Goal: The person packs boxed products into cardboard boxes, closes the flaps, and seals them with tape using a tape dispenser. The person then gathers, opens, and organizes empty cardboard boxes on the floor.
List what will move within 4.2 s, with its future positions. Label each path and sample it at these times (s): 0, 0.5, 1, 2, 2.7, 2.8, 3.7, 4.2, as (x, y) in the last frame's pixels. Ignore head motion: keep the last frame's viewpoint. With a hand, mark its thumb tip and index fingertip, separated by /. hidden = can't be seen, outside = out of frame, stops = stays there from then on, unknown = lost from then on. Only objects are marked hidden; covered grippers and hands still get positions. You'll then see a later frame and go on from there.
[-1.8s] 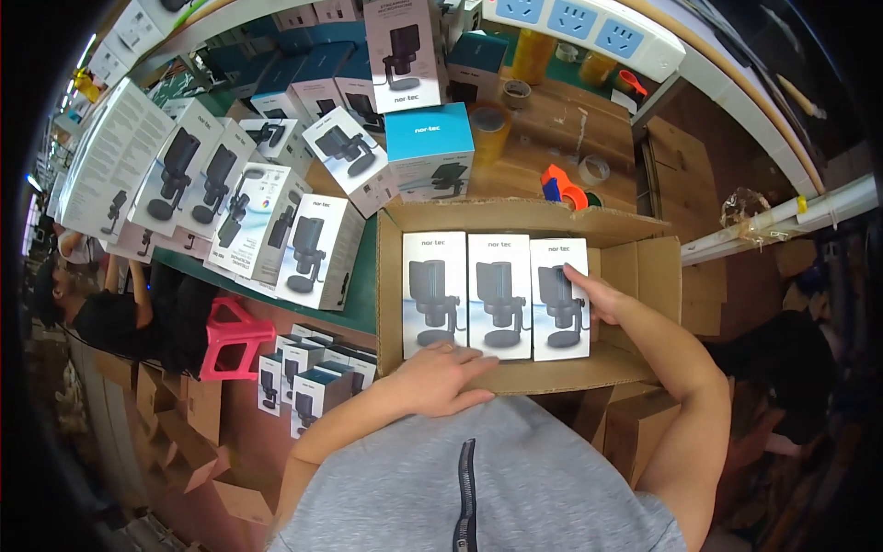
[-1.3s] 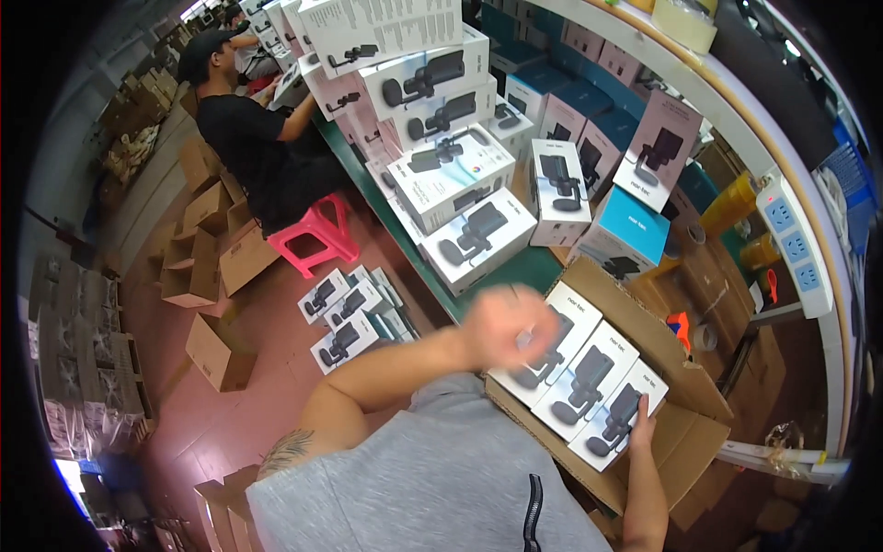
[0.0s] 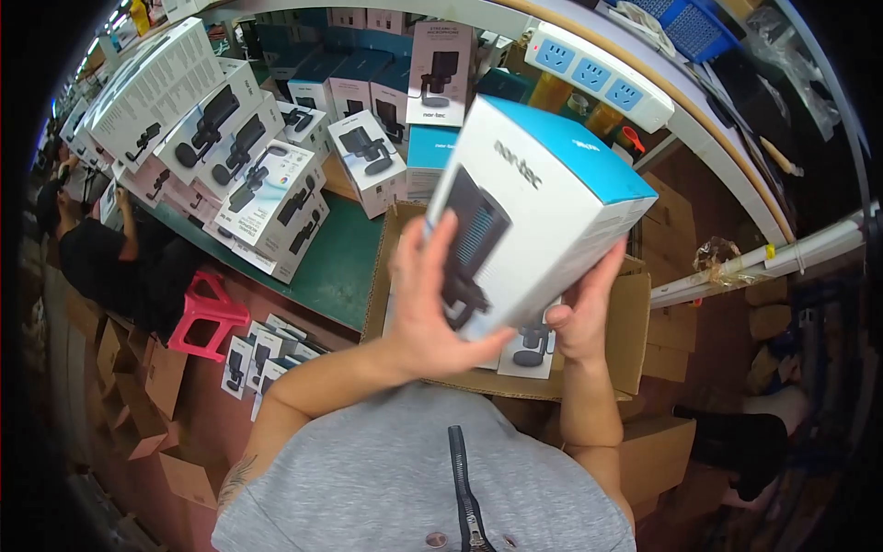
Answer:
white microphone product box: (527, 221) (579, 327) (609, 325) (555, 333) (555, 333) (555, 333) hidden hidden
brown cardboard carton: (508, 324) (508, 324) (508, 324) (508, 324) (492, 316) (495, 307) (485, 323) hidden
left hand: (502, 331)/(443, 215) (537, 423)/(556, 336) (566, 416)/(602, 355) (504, 370)/(522, 341) (445, 352)/(447, 309) (444, 325)/(448, 298) (461, 356)/(473, 346) unknown
right hand: (556, 323)/(620, 217) (599, 357)/(640, 306) (645, 331)/(615, 307) (652, 363)/(665, 343) (546, 414)/(571, 365) (553, 384)/(572, 344) (557, 331)/(567, 312) (570, 308)/(626, 277)

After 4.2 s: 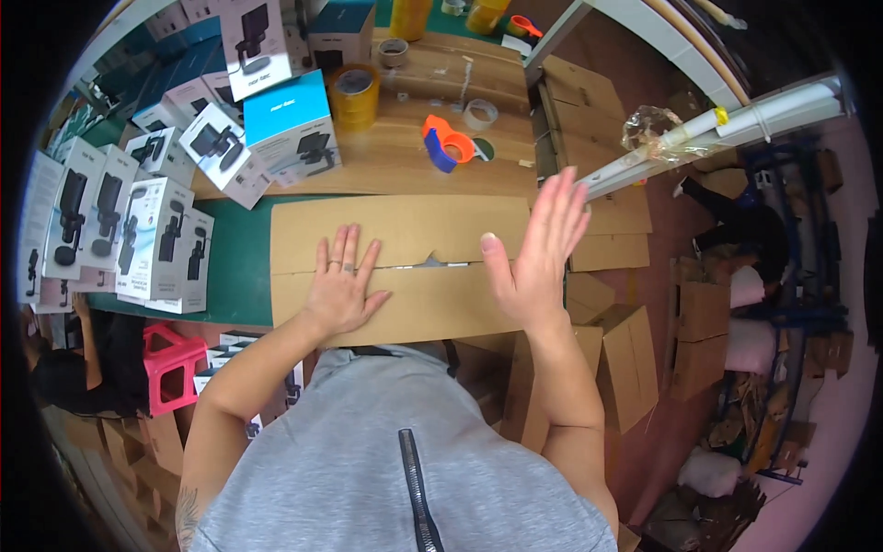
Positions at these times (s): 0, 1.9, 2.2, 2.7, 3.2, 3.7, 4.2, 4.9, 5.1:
brown cardboard carton: hidden (405, 257) (393, 257) (406, 267) (407, 276) (421, 290) (437, 277) (428, 272) (424, 271)
right hand: (481, 232)/(545, 176) (460, 241)/(483, 188) (455, 222)/(480, 191) (483, 263)/(509, 236) (505, 286)/(520, 276) (522, 351)/(509, 340) (462, 389)/(462, 376) (450, 143)/(462, 141) (453, 150)/(466, 138)

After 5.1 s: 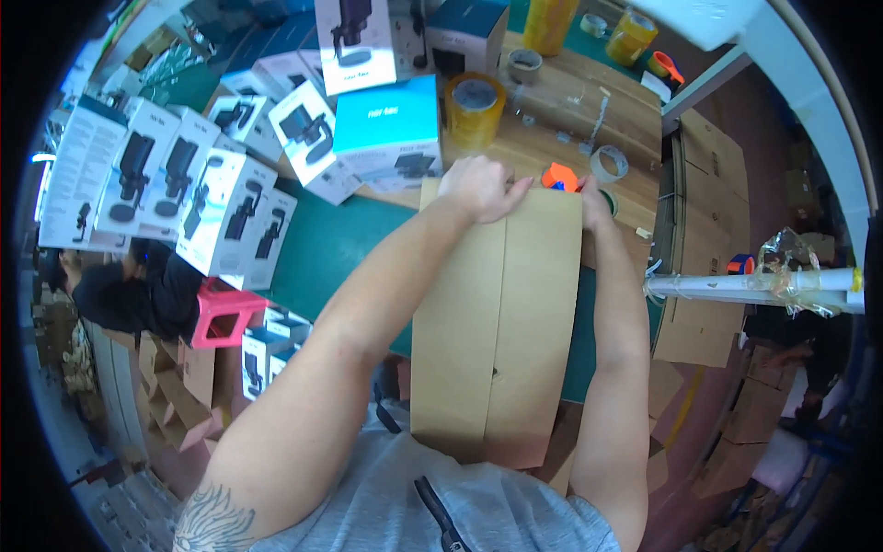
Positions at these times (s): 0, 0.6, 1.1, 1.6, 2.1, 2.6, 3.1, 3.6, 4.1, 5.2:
orange and blue tape dispenser: (560, 178) (603, 353) (598, 348) (567, 463) (584, 450) (498, 348) (491, 327) (497, 328) (503, 310) (489, 340)
left hand: (530, 184)/(505, 191) (521, 267)/(551, 231) (508, 283)/(544, 239) (511, 282)/(546, 234) (542, 235)/(545, 170) (543, 192)/(527, 178) (494, 238)/(499, 287) (518, 272)/(506, 288) (533, 240)/(516, 249) (564, 192)/(531, 181)
right hand: (563, 194)/(581, 183) (588, 346)/(626, 339) (587, 350)/(616, 340) (555, 450)/(579, 459) (573, 454)/(602, 460) (497, 345)/(554, 339) (478, 333)/(525, 328) (484, 335)/(528, 329) (485, 338)/(534, 313) (486, 361)/(526, 318)

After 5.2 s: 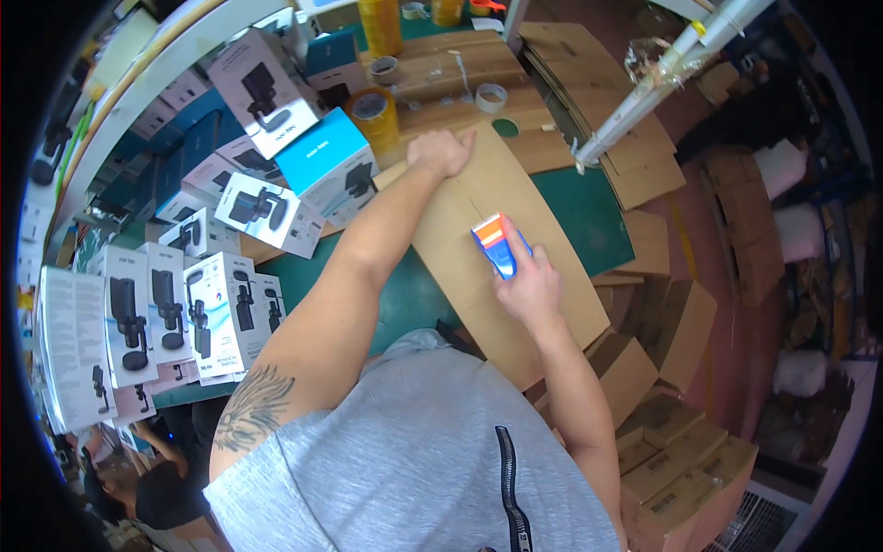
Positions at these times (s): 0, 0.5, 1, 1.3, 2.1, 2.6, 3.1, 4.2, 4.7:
brown cardboard carton: (493, 255) (495, 255) (495, 265) (485, 260) (491, 251) (482, 248) (509, 252) (465, 264) (494, 263)
orange and blue tape dispenser: (498, 244) (521, 276) (573, 365) (577, 375) (564, 371) (571, 378) (569, 382) (592, 207) (562, 284)
left hand: (473, 128)/(445, 141) (476, 129)/(446, 137) (507, 156)/(481, 132) (566, 319)/(578, 283) (566, 352)/(583, 304) (583, 359)/(606, 330) (547, 256)/(533, 207) (352, 294)/(318, 287) (457, 243)/(473, 251)
right hand: (508, 273)/(510, 216) (534, 308)/(534, 251) (576, 387)/(581, 342) (584, 404)/(588, 358) (567, 389)/(567, 353) (565, 374)/(583, 349) (565, 379)/(585, 358) (572, 220)/(616, 208) (551, 307)/(587, 287)

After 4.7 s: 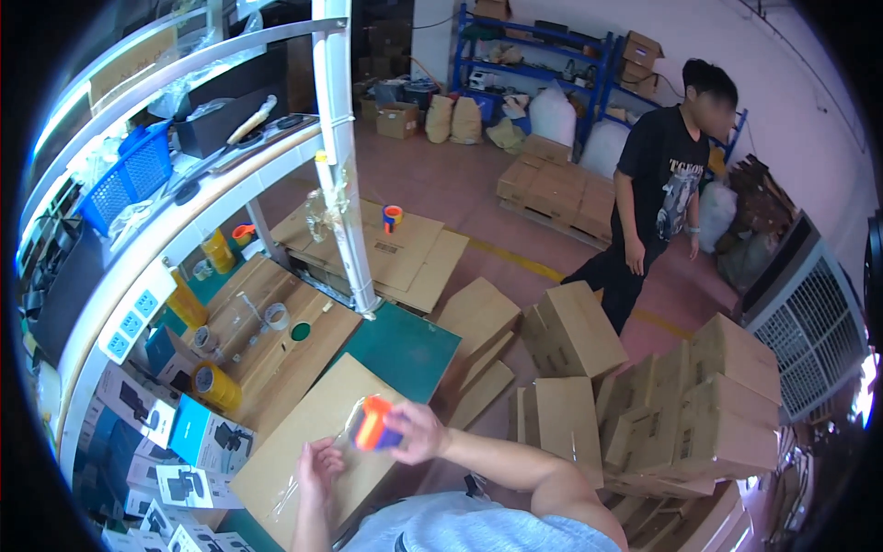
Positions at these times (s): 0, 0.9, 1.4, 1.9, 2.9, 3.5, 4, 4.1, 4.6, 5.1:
brown cardboard carton: (320, 453) (320, 453) (320, 453) (358, 421) (357, 432) (355, 428) (338, 433) (340, 431) (348, 429) (335, 421)
orange and blue tape dispenser: (374, 424) (375, 421) (421, 416) (423, 399) (420, 399) (485, 428) (470, 436) (462, 431) (512, 495) (520, 510)
left hand: (304, 446)/(324, 442) (343, 391)/(344, 404) (359, 325)/(355, 335) (353, 338)/(355, 340) (358, 351)/(353, 340) (368, 345)/(363, 348) (363, 350)/(357, 347) (364, 348)/(359, 345) (387, 361)/(377, 356) (446, 404)/(414, 398)
right hand: (392, 441)/(382, 415) (398, 455)/(375, 413) (423, 436)/(425, 393) (419, 427)/(423, 392) (421, 429)/(416, 387) (495, 454)/(482, 419) (485, 459)/(467, 424) (474, 453)/(459, 421) (504, 491)/(511, 484) (510, 498)/(515, 494)

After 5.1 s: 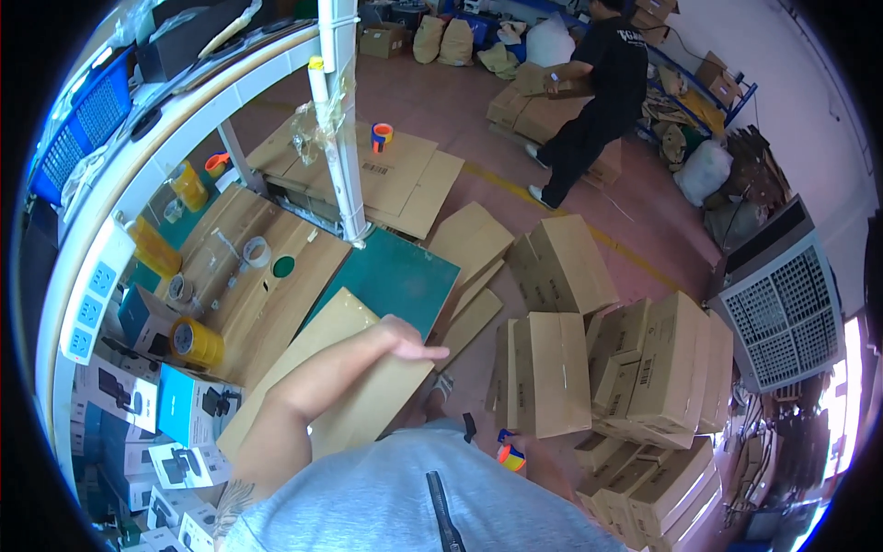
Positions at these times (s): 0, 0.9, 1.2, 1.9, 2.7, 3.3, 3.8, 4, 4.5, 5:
brown cardboard carton: (324, 379) (316, 381) (338, 388) (311, 400) (332, 368) (328, 356) (339, 325) stops
orange and blue tape dispenser: (509, 453) (504, 442) (511, 450) (507, 397) (484, 338) (493, 360) (500, 386) (506, 419) (469, 398) (412, 419)
left hand: (445, 352)/(407, 343) (461, 360)/(451, 343) (384, 307)/(355, 295) (224, 409)/(210, 410) (271, 437)/(271, 448) (271, 424)/(268, 428) (413, 322)/(396, 280) (446, 365)/(437, 327) (399, 364)/(421, 380) (378, 393)/(382, 396)
right hand: (500, 441)/(503, 436) (500, 432)/(505, 423) (499, 437)/(506, 429) (494, 386)/(503, 381) (475, 334)/(480, 321) (485, 353)/(492, 343) (493, 378)/(506, 367) (500, 410)/(512, 401) (463, 424)/(478, 390) (427, 443)/(406, 415)

